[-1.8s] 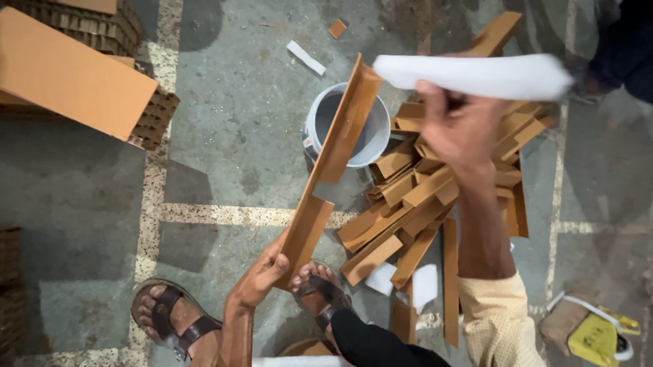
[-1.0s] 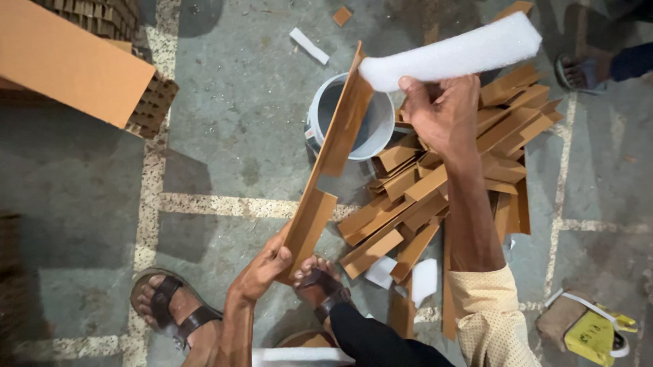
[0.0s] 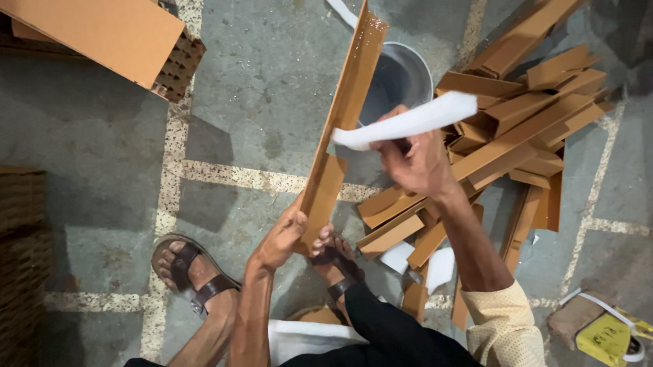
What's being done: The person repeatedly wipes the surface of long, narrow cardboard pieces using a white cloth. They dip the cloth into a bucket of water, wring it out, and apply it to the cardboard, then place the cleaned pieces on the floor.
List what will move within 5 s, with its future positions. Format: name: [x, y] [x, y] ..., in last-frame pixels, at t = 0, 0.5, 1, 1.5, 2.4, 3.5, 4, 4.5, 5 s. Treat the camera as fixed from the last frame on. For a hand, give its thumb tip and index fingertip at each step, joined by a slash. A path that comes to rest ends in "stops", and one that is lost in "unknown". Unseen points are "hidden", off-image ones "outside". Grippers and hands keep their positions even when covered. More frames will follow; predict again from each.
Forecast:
white foam strip: [406, 122] [417, 119] [289, 136] [347, 134] [298, 63] [276, 37] [283, 52] [265, 47] [288, 78]
notched brown cardboard angle piece: [336, 127] [300, 123] [275, 143] [273, 142] [247, 151] [247, 153] [252, 152] stops
left hand: [302, 215]/[323, 182] [284, 200]/[304, 171] [265, 185]/[292, 181] [265, 184]/[292, 182] [232, 192]/[256, 192] [234, 191]/[259, 198] [236, 191]/[259, 196] [237, 192]/[260, 203] [240, 190]/[260, 201]
right hand: [385, 142]/[377, 139] [376, 146]/[374, 141] [288, 150]/[281, 146] [330, 163]/[322, 158] [289, 87]/[295, 82] [278, 53]/[270, 37] [280, 65]/[277, 55] [268, 59]/[267, 52] [286, 113]/[283, 107]

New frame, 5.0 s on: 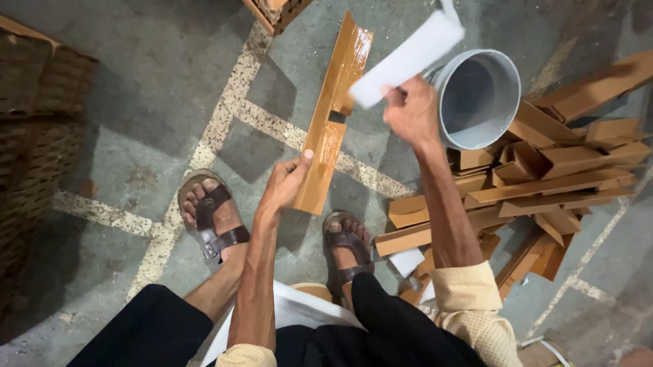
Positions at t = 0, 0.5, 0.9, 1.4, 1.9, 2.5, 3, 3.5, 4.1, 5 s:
white foam strip: [406, 59] [369, 88] [403, 98] [367, 113] [379, 114] [370, 147] [374, 117] [369, 124] [374, 137] [379, 159]
notched brown cardboard angle piece: [331, 114] [333, 113] [341, 116] [349, 117] [348, 115] [351, 115] [353, 111] [354, 110] [359, 114] [351, 105]
left hand: [308, 152]/[317, 170] [304, 150]/[315, 177] [317, 152]/[316, 177] [329, 153]/[325, 163] [333, 157]/[329, 163] [331, 153]/[332, 159] [335, 155]/[335, 175] [338, 156]/[337, 171] [339, 157]/[335, 154] [335, 151]/[331, 144]
right hand: [388, 93]/[385, 86] [367, 113]/[357, 105] [387, 117]/[381, 110] [372, 127]/[369, 122] [380, 127]/[376, 121] [376, 170]/[364, 164] [379, 123]/[372, 121] [383, 125]/[376, 117] [381, 133]/[377, 124] [377, 167]/[365, 157]

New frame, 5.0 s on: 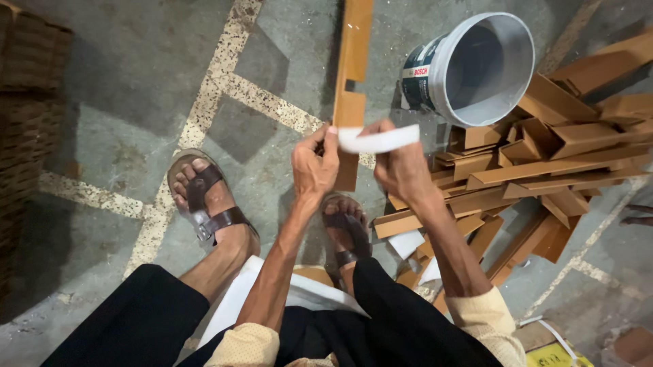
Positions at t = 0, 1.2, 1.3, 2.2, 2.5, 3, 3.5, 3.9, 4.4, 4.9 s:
white foam strip: [379, 140] [554, 64] [572, 67] [398, 147] [382, 138] [377, 74] [384, 160] [406, 90] [395, 173] [368, 70]
notched brown cardboard angle piece: [350, 82] [341, 72] [343, 72] [342, 70] [339, 73] stops
left hand: [333, 131]/[329, 124] [330, 135]/[342, 142] [332, 136]/[343, 143] [337, 137]/[347, 139] [334, 135]/[343, 140] [330, 136]/[338, 141] [331, 136]/[340, 139] [329, 134]/[340, 137] stops
right hand: [377, 148]/[363, 137] [513, 87]/[520, 81] [534, 84]/[537, 79] [372, 164]/[379, 151] [361, 147]/[367, 140] [363, 100]/[362, 91] [378, 180]/[367, 168] [390, 106]/[385, 100] [390, 186]/[377, 175] [375, 83]/[364, 82]

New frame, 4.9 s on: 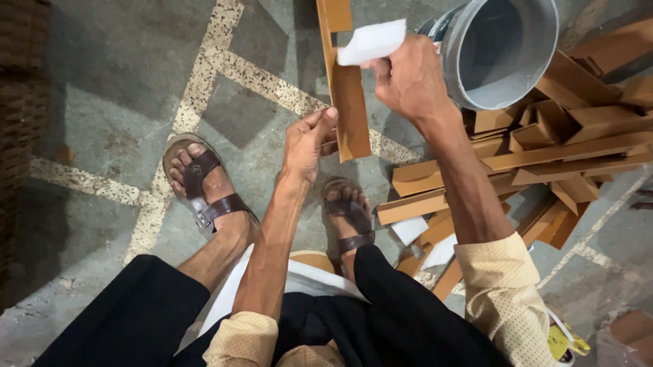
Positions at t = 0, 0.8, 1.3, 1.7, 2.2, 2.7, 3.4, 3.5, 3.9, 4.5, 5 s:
white foam strip: [371, 43] [387, 167] [488, 143] [600, 118] [497, 31] [592, 48] [456, 119] [442, 124] [415, 127] [424, 117] [581, 148]
notched brown cardboard angle piece: [340, 49] [350, 54] [341, 66] [297, 144] [298, 86] [315, 85] [346, 73] [349, 68] [347, 71] [355, 85] [381, 96]
left hand: [330, 112]/[340, 114] [332, 112]/[326, 85] [306, 111]/[311, 86] [242, 114]/[273, 110] [186, 112]/[230, 92] [230, 125]/[236, 100] [303, 118]/[276, 40] [307, 112]/[276, 39] [300, 97]/[281, 47] [344, 126]/[324, 70] [357, 129]/[331, 62]
right hand: [379, 57]/[367, 57] [379, 182]/[363, 172] [434, 153]/[439, 141] [532, 110]/[530, 106] [488, 53]/[492, 46] [566, 57]/[556, 63] [416, 119]/[421, 112] [403, 120]/[404, 117] [381, 121]/[378, 122] [383, 116]/[386, 100] [483, 149]/[502, 122]

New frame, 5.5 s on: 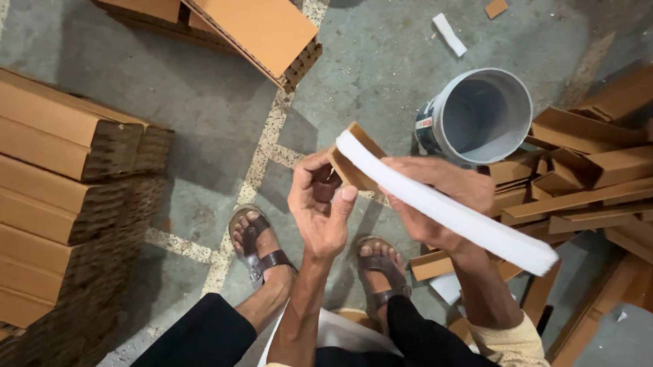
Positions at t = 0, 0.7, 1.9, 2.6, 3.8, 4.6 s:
white foam strip: [445, 207] [446, 208] [431, 193] [440, 153] [383, 156] [391, 156]
notched brown cardboard angle piece: [354, 165] [358, 167] [381, 124] [372, 160] [360, 152] [367, 151]
left hand: [351, 187]/[333, 154] [358, 191]/[343, 148] [372, 160]/[376, 148] [363, 188]/[379, 189] [349, 187]/[361, 189] [350, 182]/[363, 184]
right hand: [392, 181]/[398, 170] [407, 180]/[415, 166] [404, 187]/[408, 181] [409, 159]/[416, 149] [395, 181]/[381, 174] [402, 178]/[387, 168]

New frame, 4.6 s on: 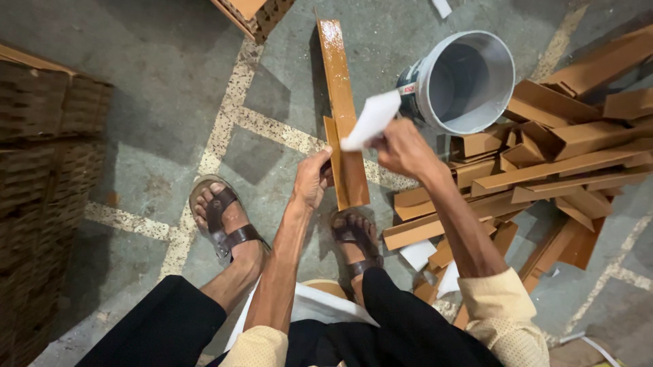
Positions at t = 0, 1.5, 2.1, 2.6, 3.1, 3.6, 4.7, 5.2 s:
white foam strip: [371, 120] [402, 200] [407, 215] [428, 217] [537, 264] [572, 287] [612, 196] [596, 241]
notched brown cardboard angle piece: [342, 115] [340, 112] [347, 106] [433, 0] outside stops
notched brown cardboard angle piece: [559, 168] [559, 168] [559, 168] [559, 168] [559, 168] [496, 186] [414, 193] [401, 178]
long brown cardboard angle piece: [585, 185] [585, 185] [585, 185] [585, 185] [585, 185] [585, 185] [577, 197] [550, 210]
left hand: [326, 149]/[340, 152] [325, 148]/[330, 131] [322, 140]/[326, 124] outside [482, 177]/[478, 161] [401, 196]/[408, 185] [346, 194]/[350, 183] [341, 184]/[327, 182]
right hand: [382, 144]/[366, 133] [393, 210]/[380, 200] [398, 222]/[389, 212] [417, 215]/[415, 205] [503, 242]/[508, 237] [544, 259]/[543, 258] [590, 191]/[583, 184] [565, 236]/[563, 222]

